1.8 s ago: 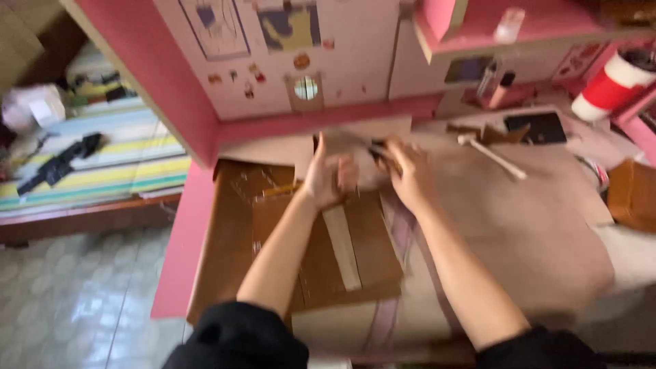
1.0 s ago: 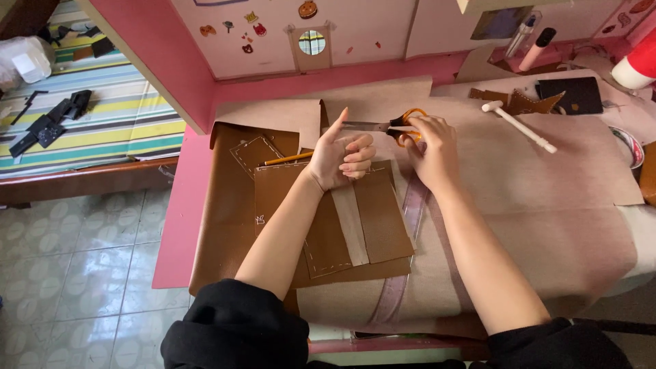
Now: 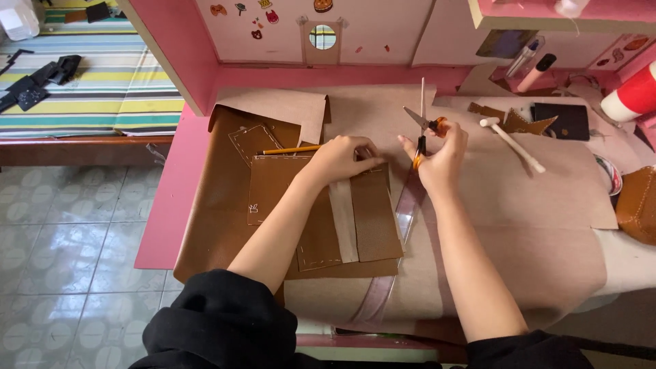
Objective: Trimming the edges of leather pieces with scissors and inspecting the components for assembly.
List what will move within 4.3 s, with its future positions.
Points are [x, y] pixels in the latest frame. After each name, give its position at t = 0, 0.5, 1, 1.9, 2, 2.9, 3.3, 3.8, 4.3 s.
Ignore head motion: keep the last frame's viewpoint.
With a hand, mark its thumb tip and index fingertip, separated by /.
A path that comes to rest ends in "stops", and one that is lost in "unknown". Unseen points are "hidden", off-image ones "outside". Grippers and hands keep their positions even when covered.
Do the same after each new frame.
brown leather wallet piece with beige center strip: [344, 216] [342, 218] [358, 194] [364, 192] stops
left hand: [377, 162]/[377, 155] [371, 188]/[380, 159] [376, 144]/[375, 126] [378, 147]/[376, 123] [378, 148]/[375, 124] [368, 123]/[370, 123] [371, 132]/[371, 129] [367, 126]/[366, 124] [373, 132]/[371, 129]
right hand: [400, 140]/[434, 132] [408, 138]/[434, 131] [384, 155]/[396, 148] [391, 150]/[402, 145] stops

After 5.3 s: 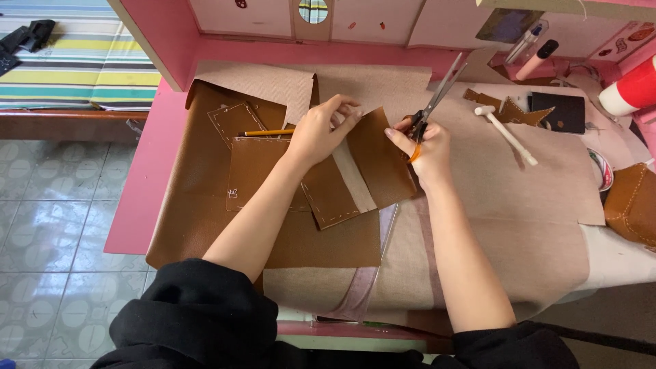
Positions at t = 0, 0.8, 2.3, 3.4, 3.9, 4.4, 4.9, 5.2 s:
orange and black scissors: [425, 114] [431, 109] [378, 124] [395, 115] [406, 124] [439, 115] [445, 109] [454, 108]
brown leather wallet piece with beige center strip: [353, 172] [347, 141] [344, 140] [346, 141] [344, 135] [336, 111] [356, 131] [364, 136]
left hand: [358, 115]/[356, 106] [333, 95]/[334, 95] [328, 94]/[329, 95] [330, 96]/[331, 97] [332, 89]/[332, 91] [293, 72]/[298, 71] [321, 82]/[327, 85] [332, 91]/[336, 93]
right hand: [385, 133]/[396, 131] [396, 118]/[429, 99] [385, 148]/[395, 138] [391, 136]/[399, 133] [384, 125]/[398, 121] [408, 117]/[419, 110] [411, 118]/[415, 137] [409, 110]/[421, 122]

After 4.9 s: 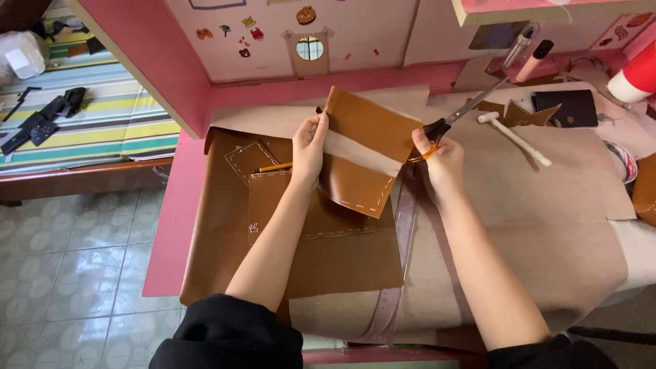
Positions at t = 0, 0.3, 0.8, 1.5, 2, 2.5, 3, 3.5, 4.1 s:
orange and black scissors: [447, 122] [455, 120] [461, 121] [455, 121] [452, 124] [454, 124] [458, 122] [468, 121] [463, 120]
brown leather wallet piece with beige center strip: [363, 154] [371, 157] [379, 162] [373, 168] [375, 167] [376, 166] [381, 164] stops
left hand: [324, 114]/[330, 115] [335, 120]/[339, 121] [351, 132]/[351, 135] [341, 127]/[342, 122] [335, 135]/[337, 127] [335, 135]/[339, 125] [342, 134]/[343, 127] [358, 142]/[353, 155] [351, 143]/[356, 142]
right hand: [414, 134]/[422, 151] [411, 128]/[425, 137] [423, 126]/[433, 144] [418, 133]/[430, 146] [408, 136]/[419, 140] [415, 135]/[423, 139] [420, 132]/[428, 136] [423, 128]/[433, 133] [424, 129]/[433, 132]

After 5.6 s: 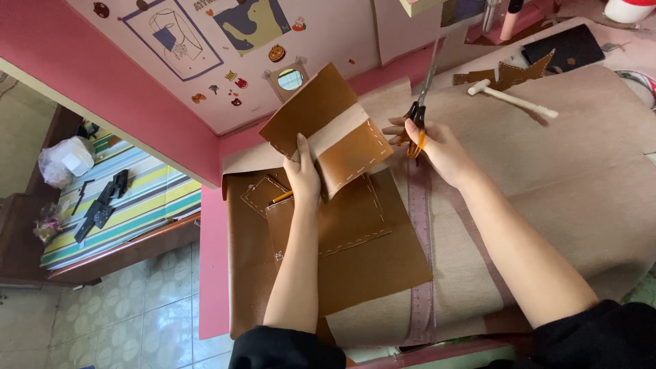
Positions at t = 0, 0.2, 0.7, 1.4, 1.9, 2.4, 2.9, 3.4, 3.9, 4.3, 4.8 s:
orange and black scissors: [420, 105] [409, 113] [388, 145] [389, 147] [389, 144] [387, 136] [397, 116] [386, 134] [389, 130] [388, 130] [388, 121]
brown leather wallet piece with beige center strip: [330, 132] [322, 131] [328, 134] [340, 139] [343, 140] [347, 137] [338, 135] [331, 135] [336, 135] [344, 137] [342, 134]
left hand: [300, 135]/[300, 126] [293, 135]/[297, 127] [300, 136]/[300, 128] [311, 139]/[314, 131] [313, 135]/[313, 126] [312, 138]/[314, 125] [304, 136]/[308, 124] [297, 135]/[303, 126] [302, 133]/[304, 121] [310, 135]/[312, 125] [308, 131]/[313, 122]
right hand: [391, 121]/[389, 137] [390, 125]/[381, 135] [391, 159]/[386, 179] [392, 168]/[390, 185] [391, 164]/[391, 181] [383, 157]/[401, 176] [413, 127]/[384, 149] [388, 156]/[391, 165] [398, 154]/[409, 167] [393, 155]/[414, 169] [398, 138]/[400, 154]

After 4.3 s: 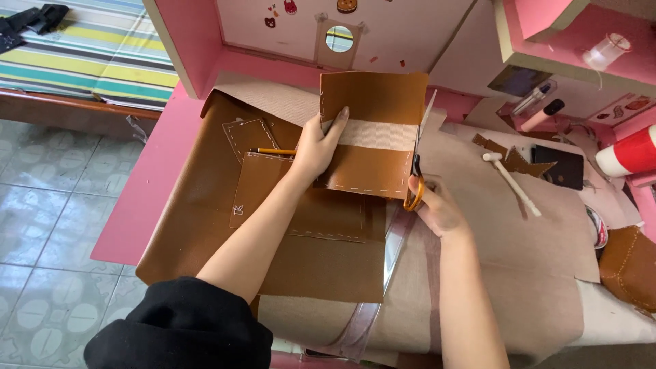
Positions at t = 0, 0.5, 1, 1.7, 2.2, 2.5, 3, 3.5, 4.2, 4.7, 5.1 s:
orange and black scissors: [417, 154] [424, 146] [439, 139] [448, 142] [470, 145] [457, 149] [448, 147] [490, 147] [507, 167] [501, 157] [482, 145]
brown leather wallet piece with beige center strip: [373, 135] [373, 132] [361, 105] [383, 100] [402, 136] [395, 131] [393, 136] [411, 168] [439, 143] [427, 142] [393, 138]
left hand: [343, 113]/[348, 104] [346, 107]/[351, 101] [328, 103]/[329, 101] [298, 98]/[359, 105] [391, 158]/[393, 109] [387, 158]/[382, 116] [393, 155]/[381, 141] [415, 188]/[402, 169] [382, 146]/[388, 128] [376, 133]/[381, 123] [347, 116]/[356, 111]
right hand: [408, 179]/[419, 201] [424, 166]/[415, 181] [422, 156]/[406, 153] [411, 149]/[411, 149] [431, 153]/[432, 151] [410, 162]/[419, 154] [404, 161]/[413, 157] [447, 142]/[450, 147] [487, 152]/[480, 156] [478, 146]/[471, 153] [461, 145]/[448, 155]

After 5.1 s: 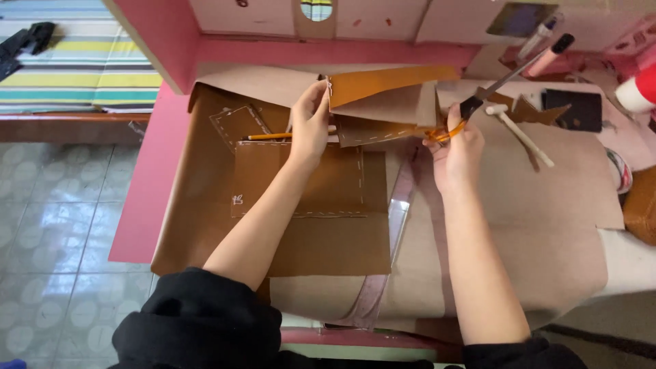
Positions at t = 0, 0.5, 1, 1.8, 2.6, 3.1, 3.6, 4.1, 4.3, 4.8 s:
orange and black scissors: [478, 99] [447, 103] [439, 105] [467, 100] [500, 109] [485, 102] [483, 108] [393, 142] [381, 148] [374, 155]
brown leather wallet piece with beige center strip: [381, 106] [363, 105] [366, 96] [387, 113] [409, 99] [395, 96] [382, 100] [356, 95] [354, 105] [352, 108]
left hand: [329, 90]/[339, 84] [323, 103]/[328, 97] [318, 88]/[324, 88] [338, 90]/[346, 86] [335, 78]/[366, 92] [358, 113]/[354, 95] [347, 107]/[346, 95] [346, 86]/[348, 83] [354, 91]/[354, 89] [347, 91]/[353, 89]
right hand: [455, 103]/[443, 115] [425, 120]/[426, 130] [409, 117]/[412, 122] [445, 116]/[440, 131] [455, 108]/[460, 108] [446, 111]/[450, 113] [429, 113]/[444, 105] [400, 149]/[394, 130] [395, 153]/[393, 140] [384, 160]/[383, 147]

